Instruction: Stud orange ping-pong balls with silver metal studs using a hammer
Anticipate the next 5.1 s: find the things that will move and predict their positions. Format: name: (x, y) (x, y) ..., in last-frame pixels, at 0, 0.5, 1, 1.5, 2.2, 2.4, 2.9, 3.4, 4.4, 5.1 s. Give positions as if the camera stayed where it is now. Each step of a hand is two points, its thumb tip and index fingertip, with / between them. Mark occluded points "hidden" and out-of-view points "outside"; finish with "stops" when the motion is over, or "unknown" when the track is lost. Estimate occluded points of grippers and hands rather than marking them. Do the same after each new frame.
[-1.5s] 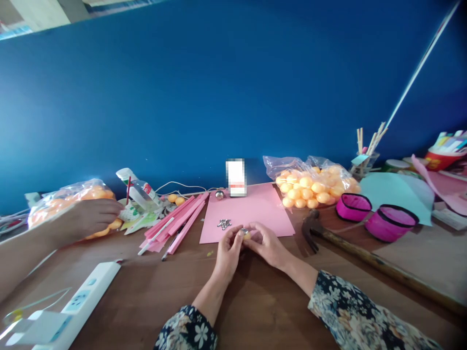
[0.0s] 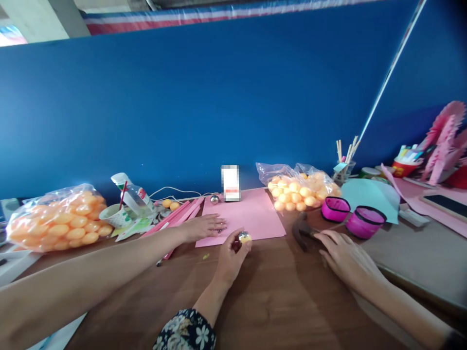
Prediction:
claw hammer with wooden handle: (347, 255) (346, 258) (317, 284) (311, 285) (306, 284) (308, 281) (305, 282) (307, 281) (306, 280) (300, 279)
left hand: (250, 243)/(245, 229) (253, 247)/(246, 230) (257, 253)/(252, 234) (256, 250)/(250, 235) (254, 249)/(250, 232) (252, 249)/(250, 232) (254, 247)/(248, 230) (254, 246)/(249, 231) (241, 237)/(243, 232) (240, 236)/(248, 234)
right hand: (326, 249)/(316, 237) (324, 243)/(313, 229) (290, 258)/(284, 263) (283, 250)/(280, 261) (280, 249)/(279, 261) (283, 247)/(279, 258) (283, 249)/(281, 260) (285, 248)/(281, 259) (284, 243)/(280, 254) (279, 243)/(275, 252)

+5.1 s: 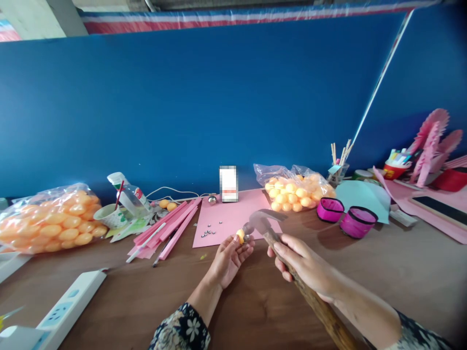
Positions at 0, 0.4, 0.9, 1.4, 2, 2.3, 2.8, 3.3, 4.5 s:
orange ping-pong ball with silver studs: (241, 236) (239, 234) (238, 237) (237, 233) (239, 235) (239, 235) (253, 256) (260, 283) (239, 235)
claw hammer with wooden handle: (297, 274) (297, 273) (292, 275) (315, 258) (317, 255) stops
left hand: (238, 235)/(246, 233) (235, 234)/(243, 231) (236, 234)/(246, 231) (235, 233)/(239, 231) (237, 234)/(241, 232) (238, 235)/(242, 233) (252, 263)/(254, 245) (253, 294)/(266, 270) (240, 236)/(237, 224)
right hand: (276, 241)/(272, 250) (279, 243)/(274, 254) (275, 243)/(271, 256) (295, 244)/(288, 233) (298, 240)/(294, 235) (298, 240)/(294, 233) (269, 232)/(264, 224) (224, 224)/(221, 224) (255, 232)/(253, 232)

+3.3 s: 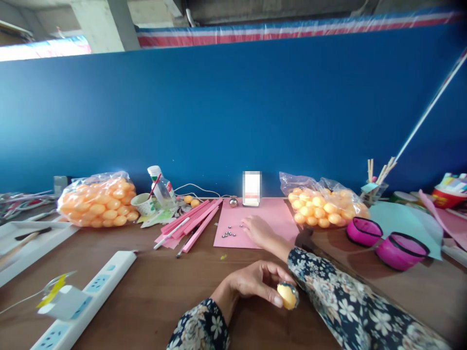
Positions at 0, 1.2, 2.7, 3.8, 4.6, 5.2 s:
orange ping-pong ball with silver studs: (287, 296) (263, 242) stops
left hand: (281, 306)/(293, 284) (265, 243)/(261, 230) (265, 244)/(263, 232) stops
right hand: (245, 228)/(242, 227) (280, 242)/(277, 241) stops

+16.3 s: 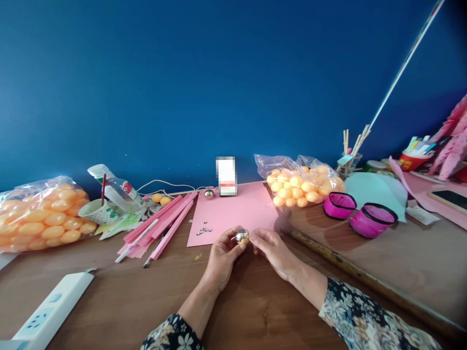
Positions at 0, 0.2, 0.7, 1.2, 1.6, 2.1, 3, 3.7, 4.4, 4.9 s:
right hand: (252, 234)/(251, 243) (252, 235)/(250, 243) (251, 235)/(250, 243) (251, 235)/(251, 244) (251, 236)/(249, 244) (249, 237)/(248, 243) (249, 238)/(251, 243) (245, 247)/(248, 238) (244, 251)/(245, 239) (246, 251)/(246, 238)

